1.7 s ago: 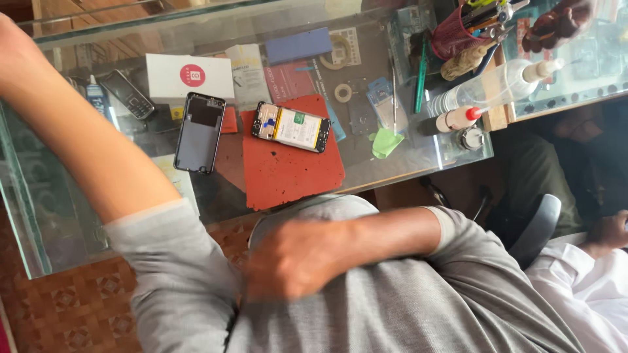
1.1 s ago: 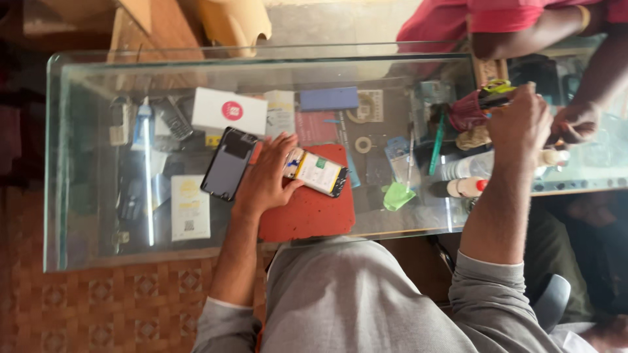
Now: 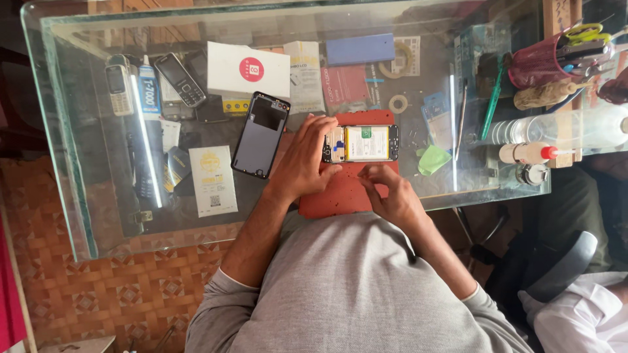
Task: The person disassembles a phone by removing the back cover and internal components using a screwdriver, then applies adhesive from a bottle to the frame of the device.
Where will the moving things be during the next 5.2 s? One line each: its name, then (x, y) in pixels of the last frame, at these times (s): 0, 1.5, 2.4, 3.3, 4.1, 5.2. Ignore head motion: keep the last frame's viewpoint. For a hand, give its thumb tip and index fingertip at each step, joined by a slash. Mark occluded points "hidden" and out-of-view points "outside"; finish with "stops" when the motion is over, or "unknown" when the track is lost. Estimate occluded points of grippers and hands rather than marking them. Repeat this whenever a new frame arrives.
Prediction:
black phone back cover: (260, 135) (266, 127) (276, 136) stops
orange precision screwdriver: hidden hidden (360, 148) (372, 142) (382, 139) (391, 136)
left hand: (339, 169)/(334, 122) (291, 143)/(282, 128) (336, 160)/(337, 156) (341, 163)/(338, 159) (341, 162)/(334, 155) (349, 167)/(338, 156)
right hand: (362, 183)/(366, 174) (353, 165)/(363, 154) (352, 154)/(365, 141) (369, 149)/(392, 125) (377, 146)/(404, 120) (384, 143)/(413, 117)

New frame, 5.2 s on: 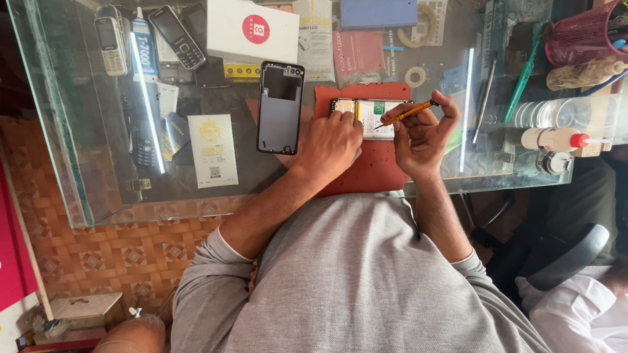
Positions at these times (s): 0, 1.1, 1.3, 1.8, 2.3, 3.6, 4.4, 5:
orange precision screwdriver: (406, 114) (403, 116) (390, 108) (377, 106) (363, 106) (361, 109) (383, 94) (384, 83)
left hand: (357, 145)/(346, 133) (343, 129)/(331, 118) (284, 114)/(274, 114) (267, 110)/(257, 96) (266, 113)/(263, 104) (345, 138)/(343, 119) (349, 118)/(347, 111) (345, 120)/(338, 104)
right hand: (398, 121)/(433, 93) (393, 123)/(428, 95) (380, 118)/(416, 99) (365, 113)/(393, 99) (354, 110)/(367, 95) (363, 115)/(372, 94) (377, 102)/(405, 72) (377, 94)/(408, 65)

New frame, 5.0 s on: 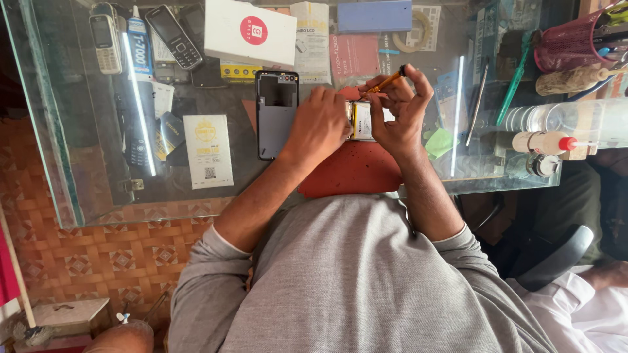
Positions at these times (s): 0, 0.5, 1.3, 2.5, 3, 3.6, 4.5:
orange precision screwdriver: (382, 84) (382, 86) (371, 88) (353, 87) (350, 93) (356, 89) (361, 90)
left hand: (342, 121)/(335, 105) (333, 118)/(332, 107) (334, 114)/(335, 107) (341, 143)/(329, 103) stops
right hand: (374, 95)/(406, 67) (372, 97)/(404, 70) (363, 96)/(391, 79) (352, 95)/(364, 77) (347, 103)/(359, 90) (349, 101)/(367, 80) (354, 101)/(373, 78)

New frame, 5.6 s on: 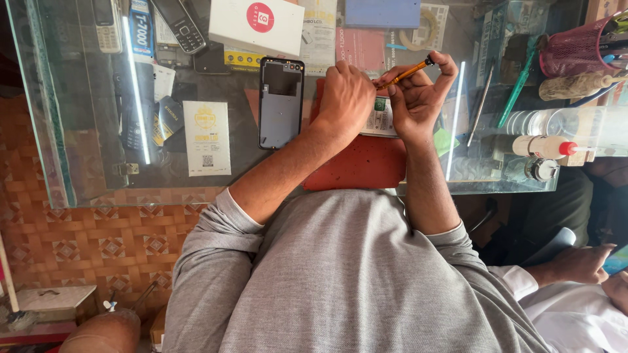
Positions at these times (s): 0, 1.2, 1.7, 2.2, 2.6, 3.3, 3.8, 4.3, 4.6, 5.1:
orange precision screwdriver: (406, 74) (359, 83) (357, 84) (350, 82) (351, 77) (354, 74) (351, 75) (361, 78) (382, 72) (387, 71)
left hand: (352, 96)/(345, 91) (278, 104)/(273, 91) (276, 102)/(273, 92) (269, 101)/(272, 92) (311, 114)/(308, 103) (343, 136)/(336, 102) (344, 137)/(337, 101) (339, 120)/(335, 99) (340, 95)/(339, 89) (334, 92)/(330, 85)
right hand: (389, 83)/(430, 56) (353, 91)/(376, 70) (353, 92)/(370, 75) (339, 97)/(353, 83) (342, 89)/(356, 68) (343, 84)/(364, 58) (346, 88)/(362, 64) (356, 86)/(375, 58) (371, 81)/(404, 51) (376, 82)/(413, 47)

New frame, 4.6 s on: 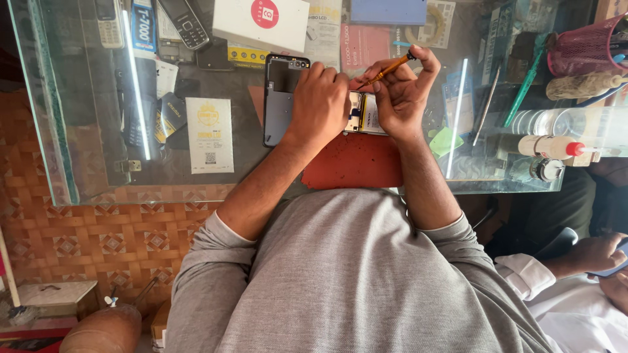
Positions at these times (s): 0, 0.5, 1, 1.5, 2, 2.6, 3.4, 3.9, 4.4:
opened phone with exposed battery: (370, 114) (373, 114) (372, 111) (372, 111) (375, 122) stops
orange precision screwdriver: (387, 71) (392, 70) (363, 77) (358, 78) (349, 91) (355, 86) (375, 74) (368, 81) (363, 89)
left hand: (344, 94)/(343, 87) (336, 90)/(333, 83) (279, 92)/(269, 87) (278, 102)/(273, 96) (331, 130)/(316, 92) (351, 144)/(343, 110) (352, 138)/(344, 106) stops
right hand: (375, 80)/(410, 50) (380, 80)/(419, 46) (351, 90)/(380, 62) (352, 89)/(375, 67) (348, 99)/(358, 87) (355, 94)/(369, 78) (366, 93)/(386, 71) (362, 92)/(392, 66) (350, 98)/(375, 81)

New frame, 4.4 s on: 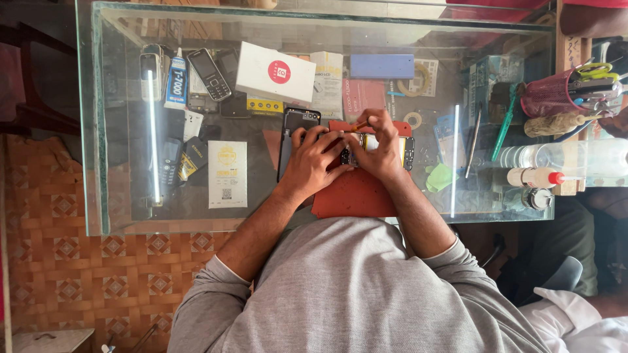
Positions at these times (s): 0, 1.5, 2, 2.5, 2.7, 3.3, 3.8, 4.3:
orange precision screwdriver: (361, 126) (386, 113) (388, 109) (385, 108) (385, 108) (392, 106) stops
left hand: (352, 169)/(344, 142) (340, 132)/(337, 127) (340, 127)/(334, 122) (338, 115)/(332, 118) (342, 117)/(336, 120) (336, 130)/(332, 121) (340, 133)/(333, 121) (334, 122)/(332, 119)
right hand: (350, 134)/(371, 118) (376, 119)/(407, 96) (378, 117)/(411, 91) (375, 118)/(406, 91) (374, 117)/(406, 90) (380, 114)/(415, 88) stops

